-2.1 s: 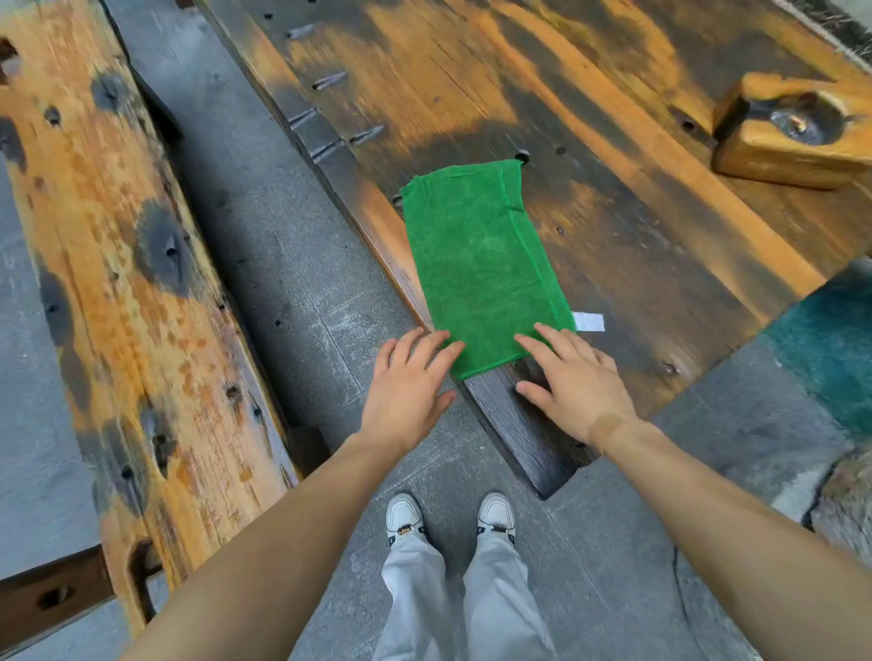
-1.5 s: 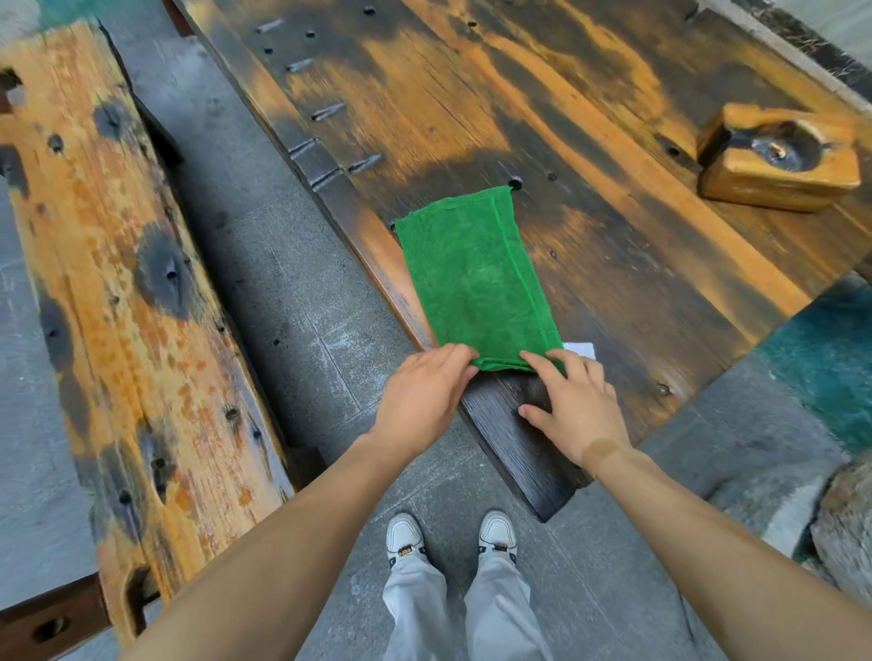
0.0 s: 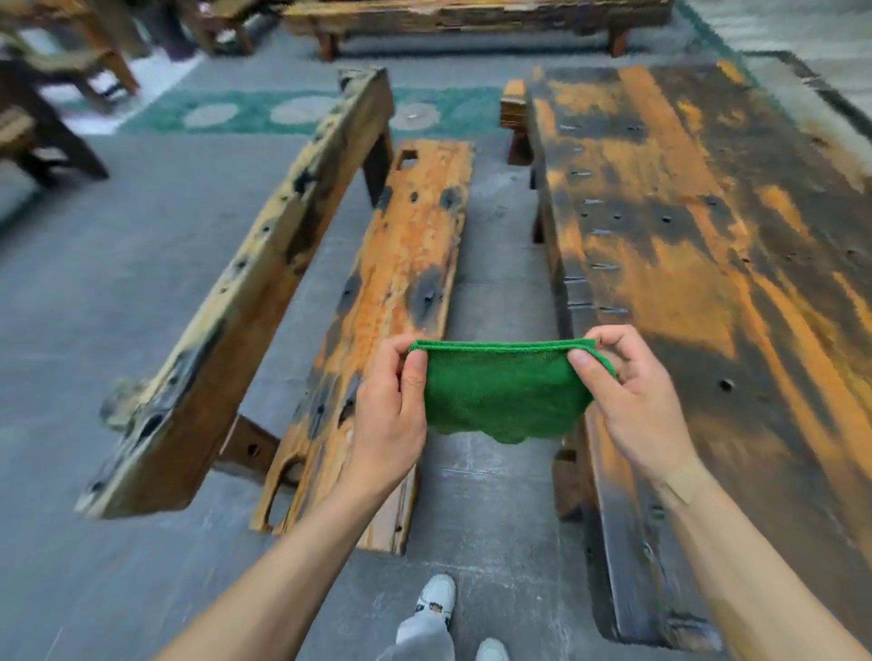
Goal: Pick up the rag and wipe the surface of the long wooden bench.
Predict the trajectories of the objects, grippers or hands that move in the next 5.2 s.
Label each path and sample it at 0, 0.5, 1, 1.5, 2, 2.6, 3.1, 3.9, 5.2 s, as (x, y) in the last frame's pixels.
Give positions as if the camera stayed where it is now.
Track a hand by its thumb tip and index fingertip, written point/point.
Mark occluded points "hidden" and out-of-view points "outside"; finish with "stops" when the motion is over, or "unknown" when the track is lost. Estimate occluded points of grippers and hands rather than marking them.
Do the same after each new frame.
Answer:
green rag: (505, 387) (353, 431) (278, 395) (289, 416) (364, 457) (370, 470) (354, 500) (397, 380) (392, 349)
left hand: (408, 353)/(422, 352) (256, 414)/(269, 410) (213, 396)/(222, 397) (284, 441)/(287, 442) (382, 503)/(377, 491) (390, 481)/(377, 451) (360, 521)/(348, 486) (402, 380)/(391, 359) (398, 348)/(391, 327)
right hand: (561, 356)/(571, 351) (385, 366)/(390, 362) (309, 358)/(309, 355) (330, 387)/(327, 385) (423, 446)/(411, 435) (386, 474)/(392, 447) (354, 515)/(360, 486) (402, 374)/(402, 359) (397, 342)/(398, 328)

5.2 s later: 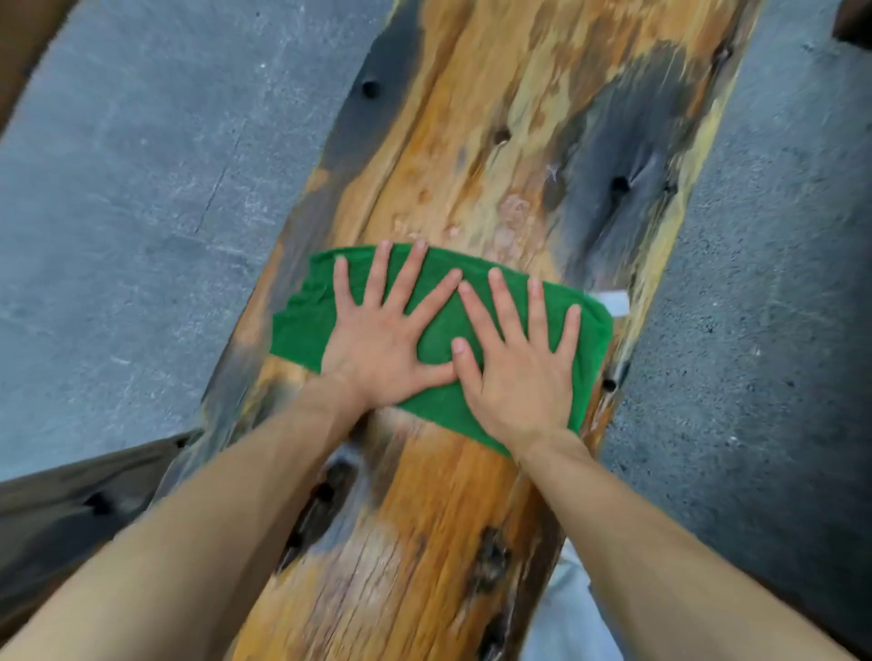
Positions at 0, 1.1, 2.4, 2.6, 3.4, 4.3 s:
green rag: (443, 334) (332, 523) outside outside (456, 170) outside
left hand: (464, 351)/(453, 265) (357, 561)/(335, 469) outside outside (474, 204)/(441, 152) outside
right hand: (465, 334)/(476, 279) (353, 559)/(352, 488) outside outside (481, 189)/(471, 141) outside

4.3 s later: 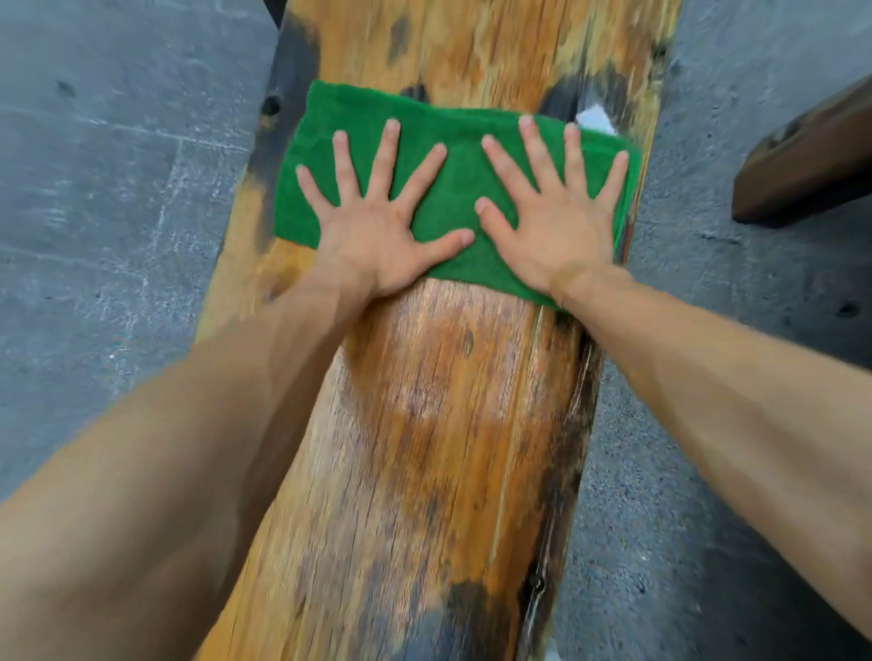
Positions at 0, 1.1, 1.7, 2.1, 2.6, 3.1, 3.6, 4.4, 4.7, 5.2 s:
green rag: (454, 191) (422, 219) outside (479, 89) (517, 68) outside outside (539, 46) outside outside
left hand: (470, 231)/(436, 145) (445, 224)/(409, 152) outside (487, 150)/(456, 83) (539, 90)/(502, 39) outside outside (561, 65)/(533, 29) outside outside
right hand: (484, 201)/(495, 140) (453, 209)/(461, 149) outside (492, 122)/(490, 67) (536, 74)/(536, 18) outside outside (564, 54)/(564, 1) outside outside

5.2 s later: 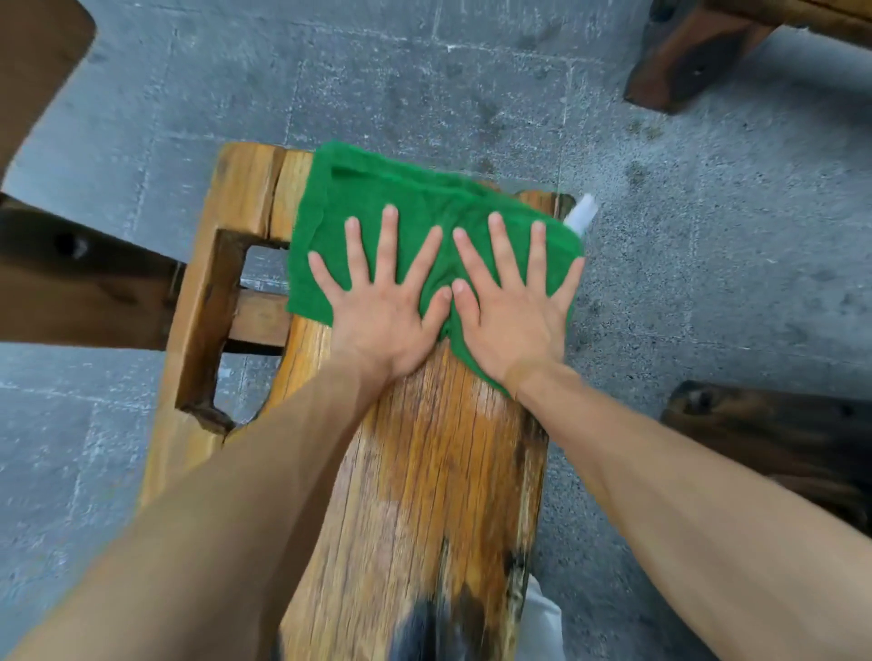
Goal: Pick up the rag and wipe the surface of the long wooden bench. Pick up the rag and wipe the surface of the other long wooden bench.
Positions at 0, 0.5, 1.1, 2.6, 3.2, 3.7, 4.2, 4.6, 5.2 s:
green rag: (435, 262) (394, 498) (382, 611) hidden hidden hidden hidden hidden hidden
left hand: (446, 287)/(429, 229) (401, 538)/(377, 473) (377, 622)/(367, 555) unknown
right hand: (463, 281)/(466, 232) (421, 529)/(421, 469) (403, 616)/(392, 552) unknown

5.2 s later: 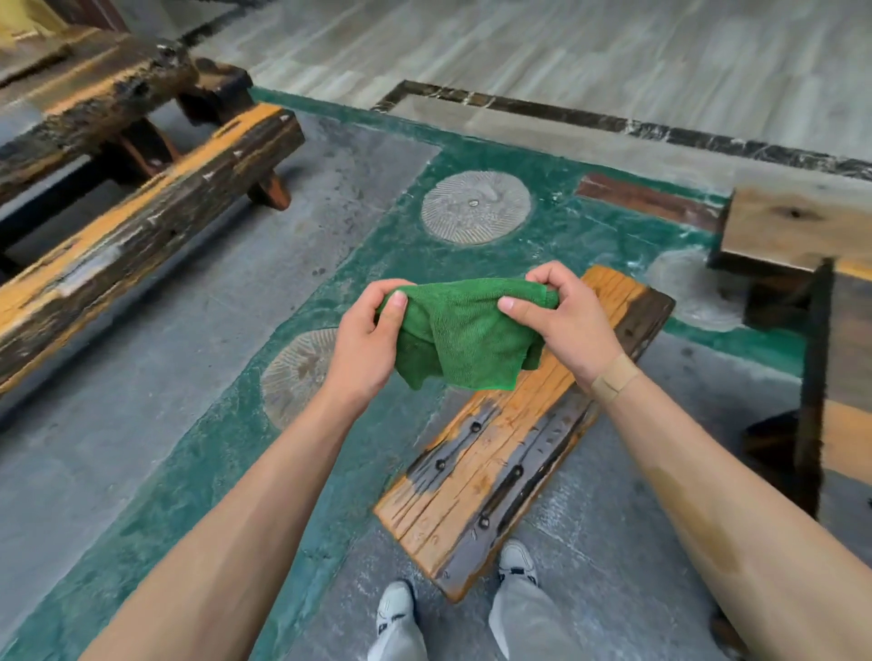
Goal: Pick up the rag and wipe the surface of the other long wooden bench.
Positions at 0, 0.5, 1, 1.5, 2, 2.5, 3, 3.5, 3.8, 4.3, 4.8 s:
green rag: (469, 331) (444, 386) (448, 388) (442, 432) (431, 444) (431, 494) (413, 502) (454, 546) (454, 543) (461, 460) (488, 497)
left hand: (397, 296)/(415, 289) (388, 323)/(403, 321) (395, 328)/(413, 326) (402, 411)/(413, 406) (395, 431)/(403, 426) (428, 516)/(429, 492) (400, 519)/(400, 486) (456, 577)/(464, 540) (448, 575)/(459, 538) (457, 471)/(458, 448) (483, 515)/(499, 487)
right hand: (500, 301)/(526, 299) (483, 366)/(511, 373) (488, 369)/(512, 376) (474, 433)/(470, 418) (459, 441)/(454, 432) (444, 508)/(442, 477) (401, 505)/(404, 475) (462, 561)/(469, 528) (457, 558)/(469, 527) (461, 458)/(468, 434) (496, 502)/(514, 483)

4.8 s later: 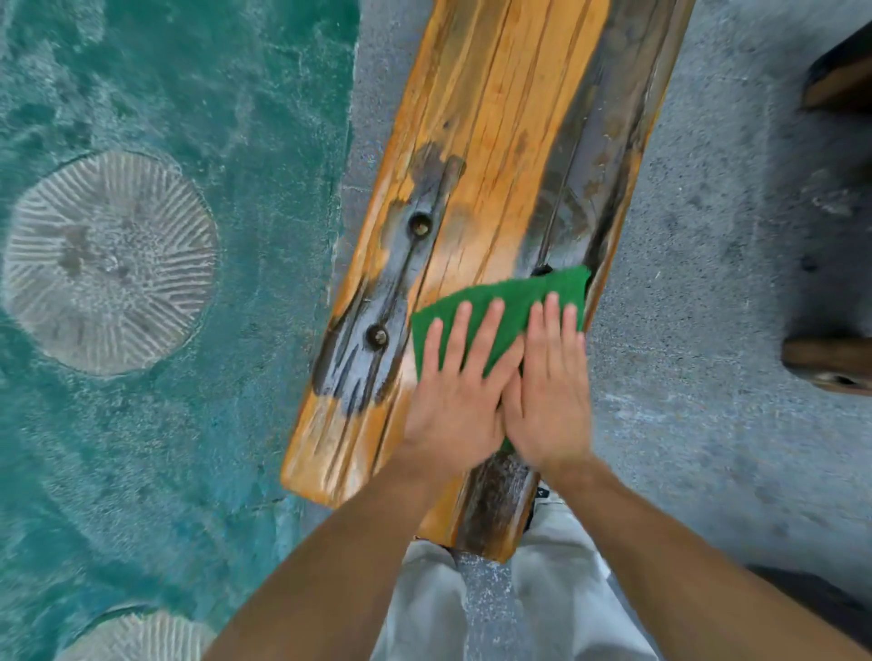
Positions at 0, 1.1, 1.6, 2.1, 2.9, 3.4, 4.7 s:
green rag: (500, 357) (480, 239) (542, 51) (521, 146) (570, 115) outside outside
left hand: (502, 392)/(516, 327) (484, 263)/(498, 202) (551, 77)/(561, 17) (506, 185)/(519, 130) (577, 141)/(589, 79) outside outside
right hand: (522, 362)/(545, 307) (497, 236)/(527, 182) (558, 46)/outside (529, 160)/(567, 112) (590, 109)/(625, 58) outside outside

